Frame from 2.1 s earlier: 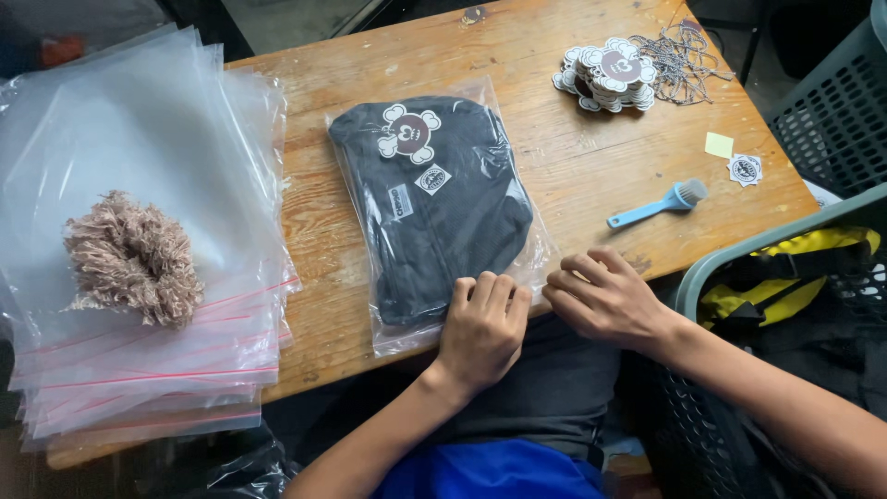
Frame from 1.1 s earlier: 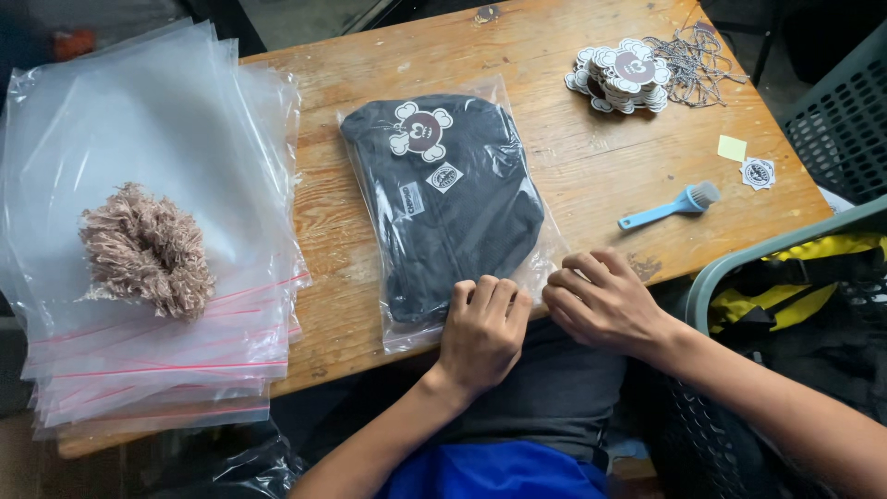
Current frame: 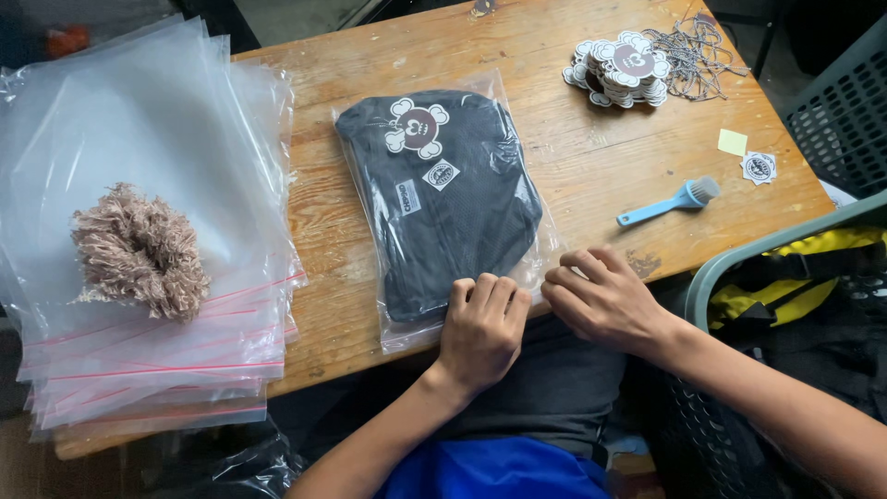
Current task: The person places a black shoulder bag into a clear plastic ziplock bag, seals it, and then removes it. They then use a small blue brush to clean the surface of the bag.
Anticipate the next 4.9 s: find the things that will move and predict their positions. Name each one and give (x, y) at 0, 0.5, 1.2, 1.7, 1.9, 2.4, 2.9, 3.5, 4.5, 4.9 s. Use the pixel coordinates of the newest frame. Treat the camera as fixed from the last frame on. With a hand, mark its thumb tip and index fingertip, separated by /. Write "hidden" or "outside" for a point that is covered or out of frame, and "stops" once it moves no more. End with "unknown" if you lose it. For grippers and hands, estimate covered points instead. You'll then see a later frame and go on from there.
left hand: (512, 305)/(519, 305) (513, 307)/(519, 301) (502, 308)/(509, 304) (502, 305)/(503, 304) (495, 307)/(497, 308) (493, 310)/(497, 308) (495, 308)/(501, 306) (480, 313)/(479, 313) stops
right hand: (547, 294)/(550, 291) (541, 294)/(545, 293) (531, 299)/(541, 299) (530, 293)/(531, 289) (525, 297)/(528, 291) (521, 301)/(532, 298) (517, 303)/(527, 302) (513, 305)/(519, 303) (499, 314)/(508, 308) (493, 310)/(502, 307)

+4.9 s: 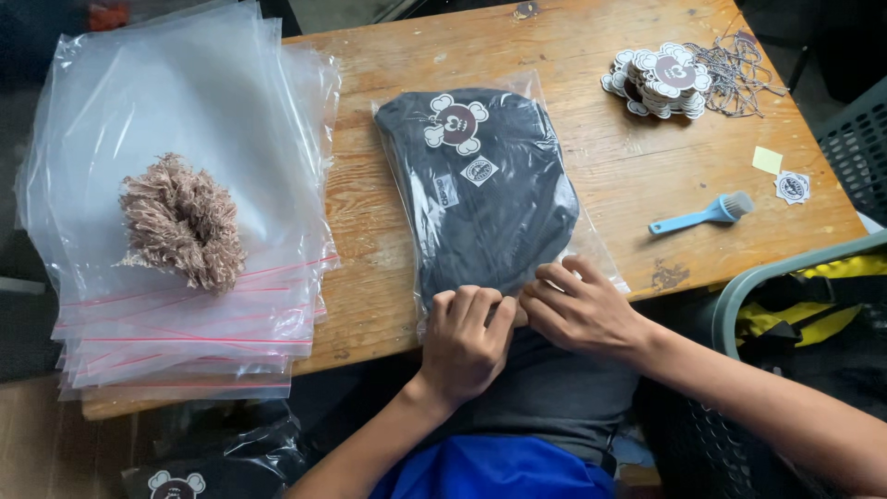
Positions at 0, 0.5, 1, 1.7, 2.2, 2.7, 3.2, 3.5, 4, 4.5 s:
left hand: (511, 311)/(511, 309) (481, 315)/(492, 314) (475, 315)/(480, 315) (454, 322)/(458, 320) (437, 324)/(445, 323) (426, 329)/(434, 328) (432, 336)/(443, 323) (418, 333)/(434, 334) (429, 333)/(451, 325) (474, 320)/(456, 287)
right hand: (526, 307)/(533, 305) (512, 314)/(520, 310) (492, 315)/(500, 314) (484, 314)/(487, 315) (471, 319)/(470, 319) (453, 328)/(456, 330) (474, 320)/(472, 315) (495, 318)/(497, 319) (531, 309)/(534, 312) (486, 271)/(483, 243)

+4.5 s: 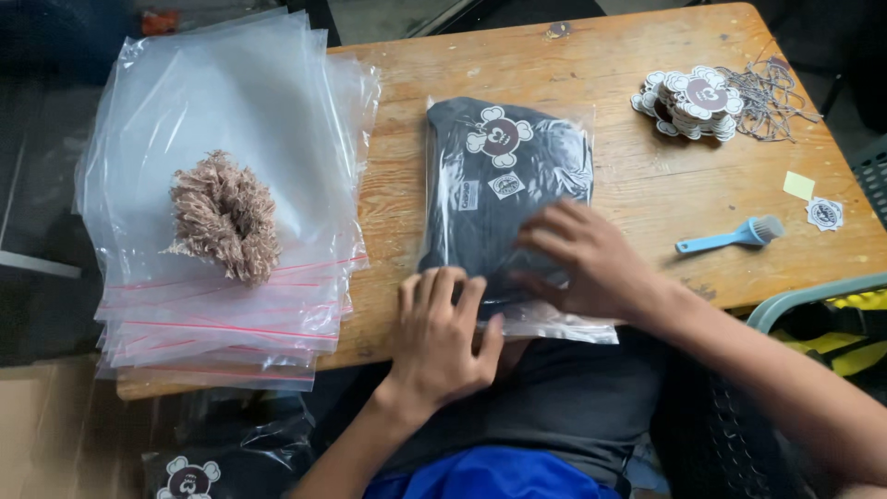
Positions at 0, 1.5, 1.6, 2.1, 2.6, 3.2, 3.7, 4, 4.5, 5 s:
black bag in clear ziplock bag: (510, 219) (507, 208) (507, 209) (510, 210) (510, 211) (510, 213) (516, 240) (518, 232) stops
left hand: (498, 323)/(482, 290) (523, 264)/(489, 201) (522, 264)/(488, 201) (523, 265)/(489, 201) (522, 265)/(487, 200) (535, 270)/(506, 199) (498, 276)/(486, 232) (526, 272)/(472, 181) (523, 284)/(477, 188) (521, 283)/(477, 190)
right hand: (513, 276)/(512, 249) (475, 171)/(466, 126) (475, 170)/(467, 125) (474, 172)/(465, 128) (472, 175)/(464, 136) (491, 148)/(494, 100) (572, 202)/(624, 184) (527, 267)/(527, 174) (513, 279)/(506, 190) (513, 278)/(507, 192)

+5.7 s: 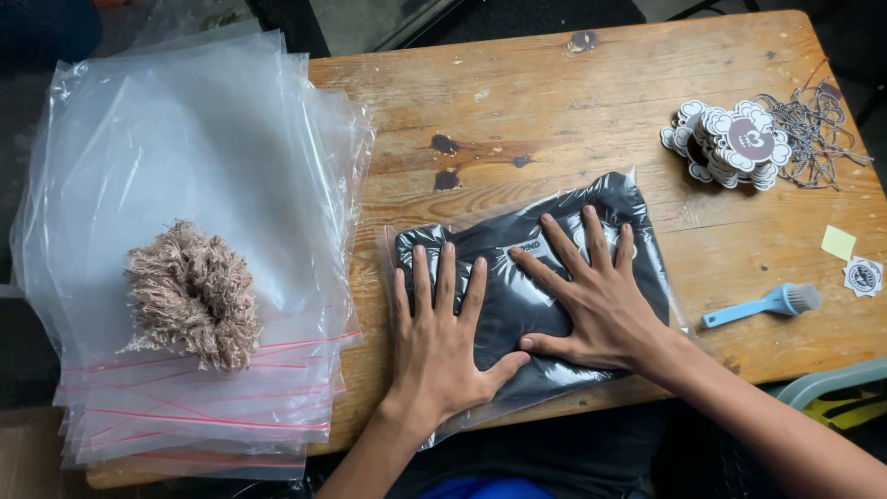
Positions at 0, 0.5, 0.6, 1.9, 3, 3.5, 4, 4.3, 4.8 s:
black bag in clear ziplock bag: (528, 295) (529, 293) (529, 296) (532, 312) outside outside outside outside hidden
left hand: (527, 354)/(482, 258) (526, 353)/(483, 257) (527, 353)/(483, 258) (502, 346)/(487, 257) outside outside outside outside outside
right hand: (520, 345)/(514, 250) (519, 344)/(513, 251) (519, 345)/(514, 251) (503, 332)/(498, 252) (619, 276)/(648, 238) outside outside outside outside

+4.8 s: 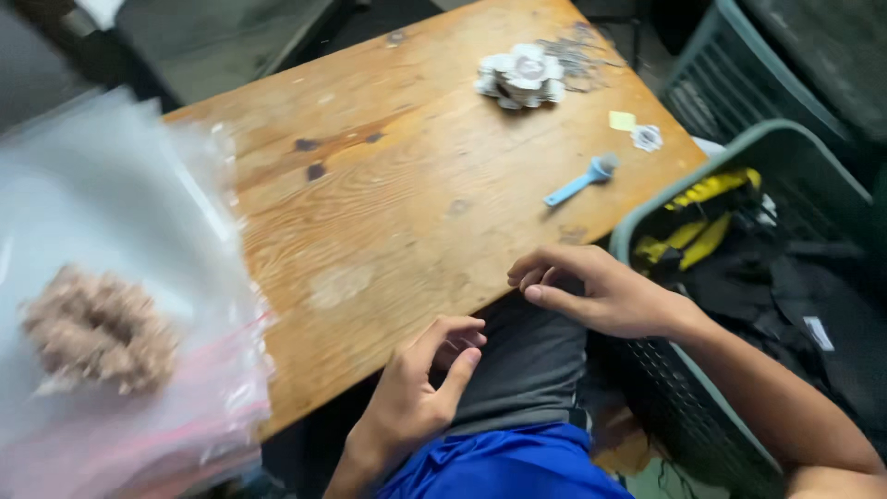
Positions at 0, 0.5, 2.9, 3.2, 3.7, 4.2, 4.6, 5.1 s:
black shoulder bag with strap: (790, 312) (790, 312) outside (272, 96) (331, 158) (341, 169) (338, 170) (317, 173)
small blue brush: (583, 180) (583, 180) (583, 180) (583, 180) (583, 180) (583, 180) (492, 73) (296, 137)
left hand: (475, 354)/(483, 328) (696, 234)/(694, 226) outside (191, 249)/(183, 241) (282, 246)/(263, 224) (304, 262)/(300, 255) (301, 257)/(297, 256) (293, 275)/(287, 254)
right hand: (527, 293)/(511, 284) (784, 247)/(784, 253) outside (377, 58)/(386, 34) (421, 104)/(422, 92) (522, 107)/(546, 96) (480, 129)/(498, 117) (367, 168)/(359, 158)

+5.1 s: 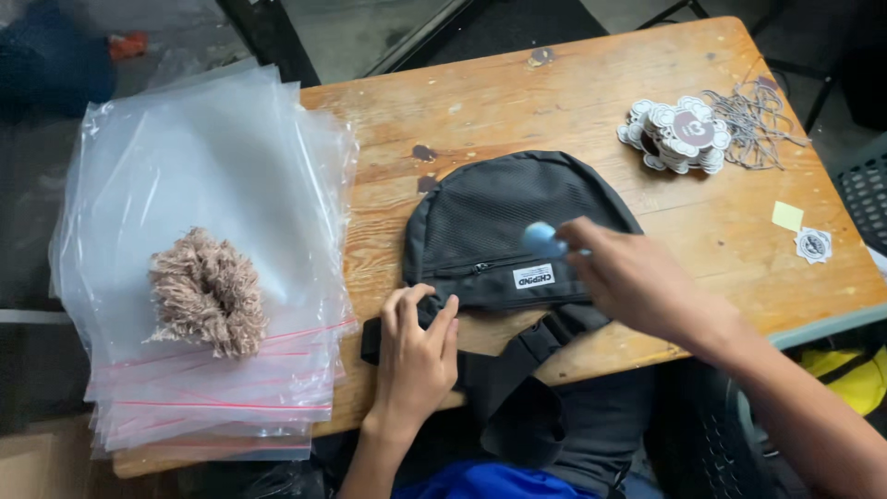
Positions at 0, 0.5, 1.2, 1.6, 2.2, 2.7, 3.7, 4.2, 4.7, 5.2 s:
small blue brush: (559, 245) (530, 280) (533, 298) (670, 257) (734, 260) (554, 280) (431, 234) (452, 264) (469, 258) (456, 252)
left hand: (452, 321)/(456, 297) (447, 320)/(450, 296) (457, 319)/(448, 309) (459, 317)/(451, 311) (460, 317)/(453, 311) (456, 316)/(450, 311) (444, 315)/(435, 303) (441, 307)/(426, 284) (427, 267)/(409, 261) (408, 261)/(410, 263)
right hand: (571, 261)/(566, 243) (544, 296)/(530, 284) (560, 315)/(544, 302) (680, 282)/(674, 264) (729, 289)/(724, 267) (572, 299)/(561, 284) (451, 246)/(426, 237) (470, 269)/(453, 261) (481, 265)/(474, 252) (469, 257)/(462, 254)

